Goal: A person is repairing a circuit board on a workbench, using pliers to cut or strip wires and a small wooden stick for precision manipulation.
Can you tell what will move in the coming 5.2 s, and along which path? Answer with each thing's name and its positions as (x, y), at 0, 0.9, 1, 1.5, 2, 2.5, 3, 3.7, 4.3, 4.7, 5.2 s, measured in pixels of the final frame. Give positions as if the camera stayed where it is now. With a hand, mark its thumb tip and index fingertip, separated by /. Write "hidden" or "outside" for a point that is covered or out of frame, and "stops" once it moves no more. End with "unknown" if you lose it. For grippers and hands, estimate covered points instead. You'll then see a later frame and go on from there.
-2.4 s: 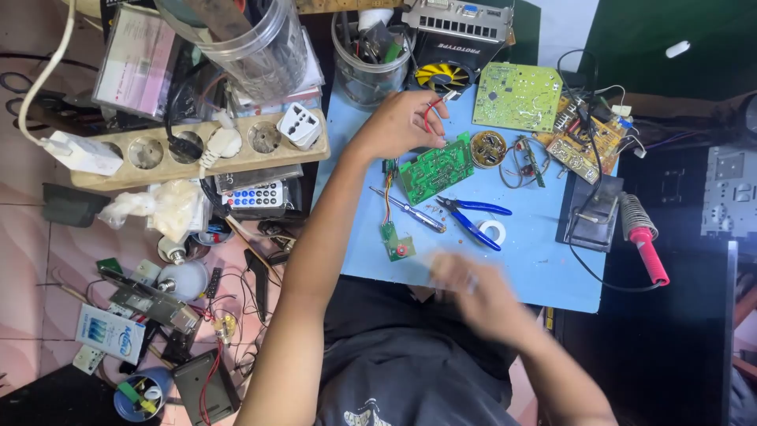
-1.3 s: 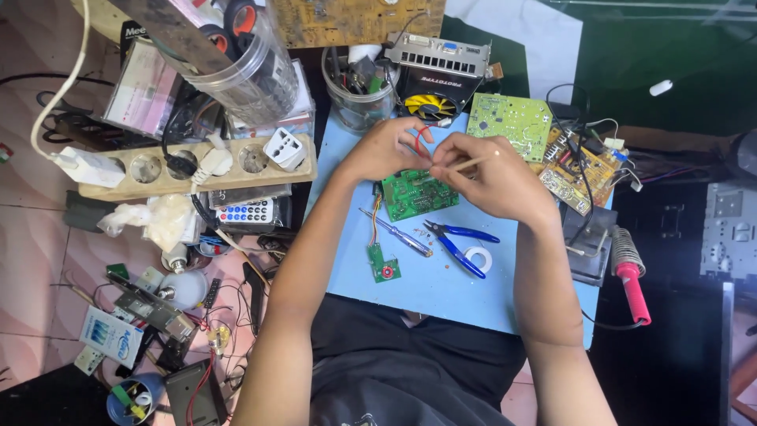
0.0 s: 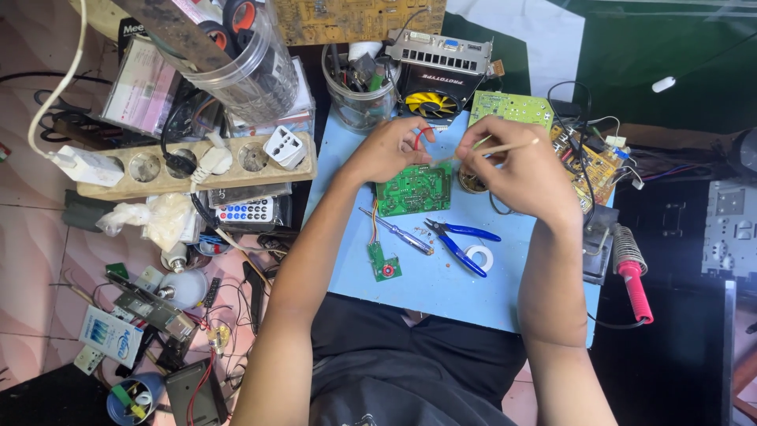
small wooden-handled brush: (494, 150) (478, 142) (479, 132) (492, 132) (488, 132) (479, 141) (476, 151) (471, 140) (463, 145) (460, 145) (459, 152)
left hand: (427, 160)/(433, 142) (430, 135)/(436, 135) (427, 133)/(436, 134) (428, 168)/(434, 147) (426, 168)/(424, 147) (425, 167)/(430, 139) (423, 160)/(434, 135) (427, 164)/(435, 135) (426, 166)/(433, 138) (425, 165)/(433, 137) (427, 159)/(432, 137)
right hand: (468, 158)/(461, 151) (463, 156)/(458, 141) (463, 141)/(461, 127) (467, 144)/(467, 132) (463, 141)/(468, 132) (459, 151)/(458, 139) (458, 162)/(454, 148) (453, 158)/(451, 141) (450, 165)/(448, 149) (447, 160)/(445, 148) (448, 168)/(447, 160)

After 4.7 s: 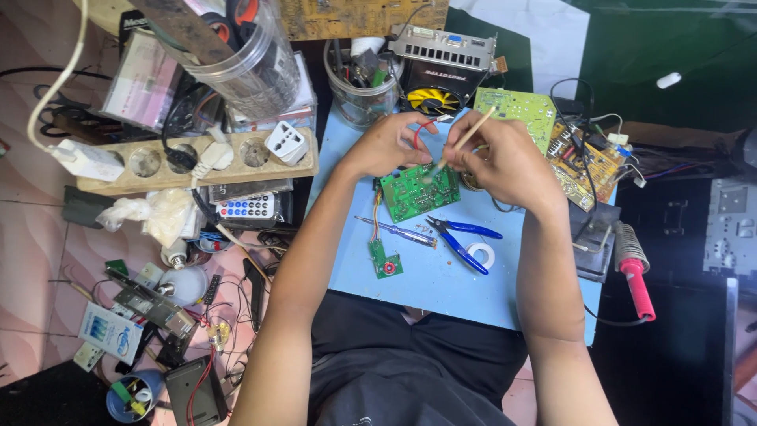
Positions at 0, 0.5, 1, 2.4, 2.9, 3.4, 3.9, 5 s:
small wooden-handled brush: (464, 141) (465, 147) (440, 161) (426, 169) (477, 159) (457, 150) (445, 115) (455, 107)
left hand: (428, 161)/(436, 133) (430, 156)/(435, 134) (430, 152)/(436, 131) (420, 152)/(437, 121) (430, 157)/(438, 126) (426, 186)/(436, 156) (423, 172)/(415, 156) (421, 172)/(420, 155)
right hand: (450, 155)/(449, 144) (452, 164)/(451, 156) (431, 178)/(430, 173) (428, 177)/(421, 165) (465, 169)/(460, 130) (457, 149)/(453, 125) (446, 115)/(449, 105) (437, 123)/(451, 122)

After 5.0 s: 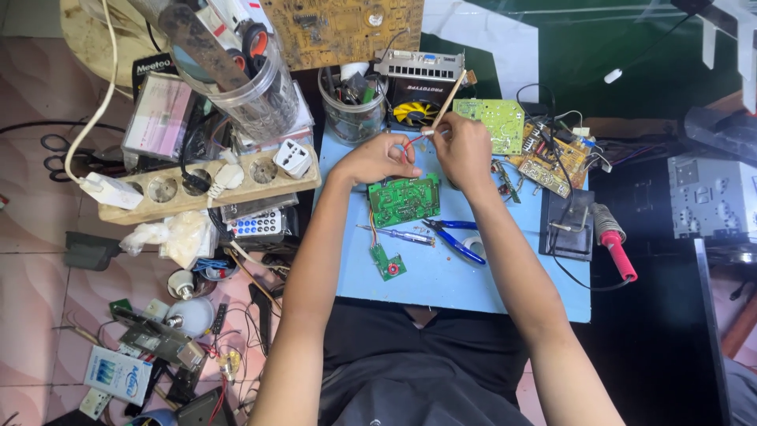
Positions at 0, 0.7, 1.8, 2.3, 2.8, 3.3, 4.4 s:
green circuit board with red wire: (403, 199) (413, 189) (445, 136) (444, 139) (435, 171) (429, 174) (422, 177)
small wooden-handled brush: (445, 108) (451, 87) stops
blue-handled cutting pliers: (453, 234) (451, 229) (482, 229) (509, 211) (461, 194) (460, 179) (442, 190)
left hand: (417, 176)/(413, 162) (422, 164)/(417, 161) (408, 117)/(414, 115) (414, 118)/(419, 117) (432, 143)/(432, 139) (434, 147)/(431, 145) (430, 152)/(428, 148)
right hand: (426, 131)/(438, 128) (449, 247)/(460, 215) (472, 228)/(461, 221) (508, 205)/(492, 209) (444, 193)/(448, 186) (444, 172)/(465, 181) (429, 183)/(449, 191)

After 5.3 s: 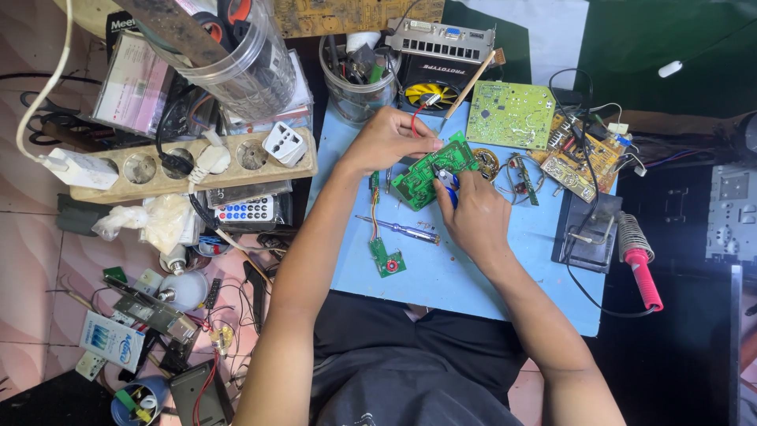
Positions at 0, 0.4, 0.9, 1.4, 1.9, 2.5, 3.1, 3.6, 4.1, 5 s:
green circuit board with red wire: (433, 172) (436, 171) (433, 172) (426, 177) (426, 175) (424, 178) stops
right hand: (436, 183)/(460, 190) (438, 181)/(460, 189) (431, 187)/(457, 196) (427, 188)/(455, 185) (428, 190)/(456, 181) (424, 188)/(453, 184) stops

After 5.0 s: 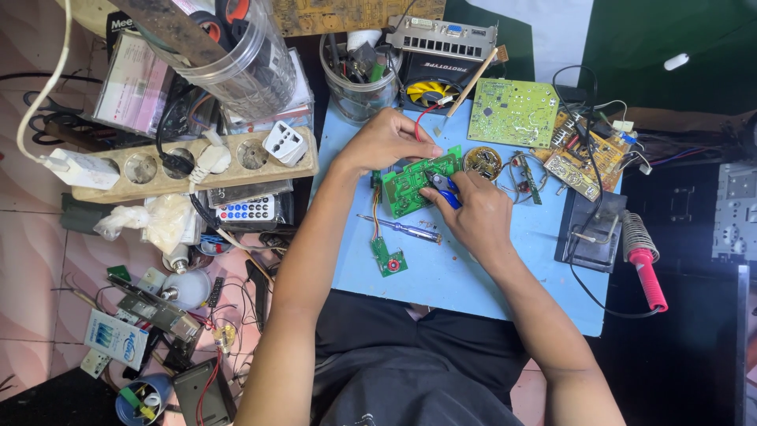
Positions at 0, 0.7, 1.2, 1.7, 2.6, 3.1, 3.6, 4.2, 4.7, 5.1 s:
blue-handled cutting pliers: (447, 191) (448, 191) (448, 191) (448, 191) (496, 177) (468, 186) (458, 189) stops
right hand: (423, 190)/(451, 190) (423, 189)/(452, 189) (425, 190)/(453, 188) (424, 189)/(452, 189) (474, 175)/(504, 171) (450, 187)/(464, 169) (444, 191)/(454, 172) stops

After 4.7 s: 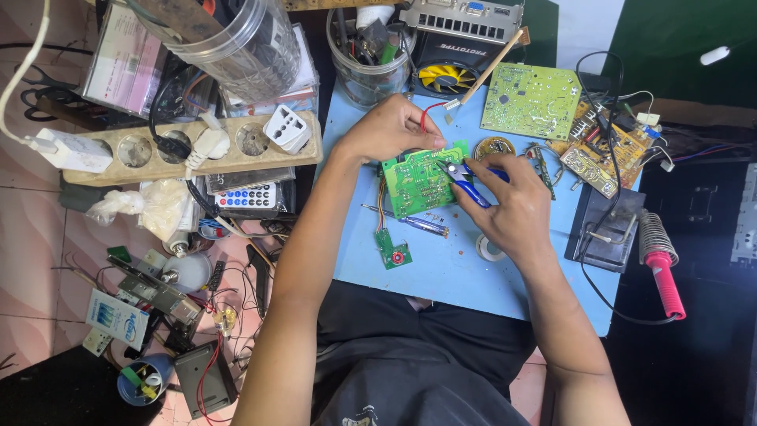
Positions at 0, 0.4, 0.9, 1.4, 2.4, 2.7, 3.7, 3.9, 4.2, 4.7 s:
blue-handled cutting pliers: (470, 182) (472, 182) (481, 175) (482, 174) (456, 198) stops
left hand: (444, 144)/(444, 141) (441, 146)/(442, 142) (444, 142)/(444, 137) (441, 143)/(440, 137) (427, 140)/(428, 143) stops
right hand: (460, 182)/(469, 163) (461, 183)/(468, 166) (464, 175)/(479, 155) (465, 174)/(479, 156) (443, 195)/(455, 181) (443, 200)/(452, 184) stops

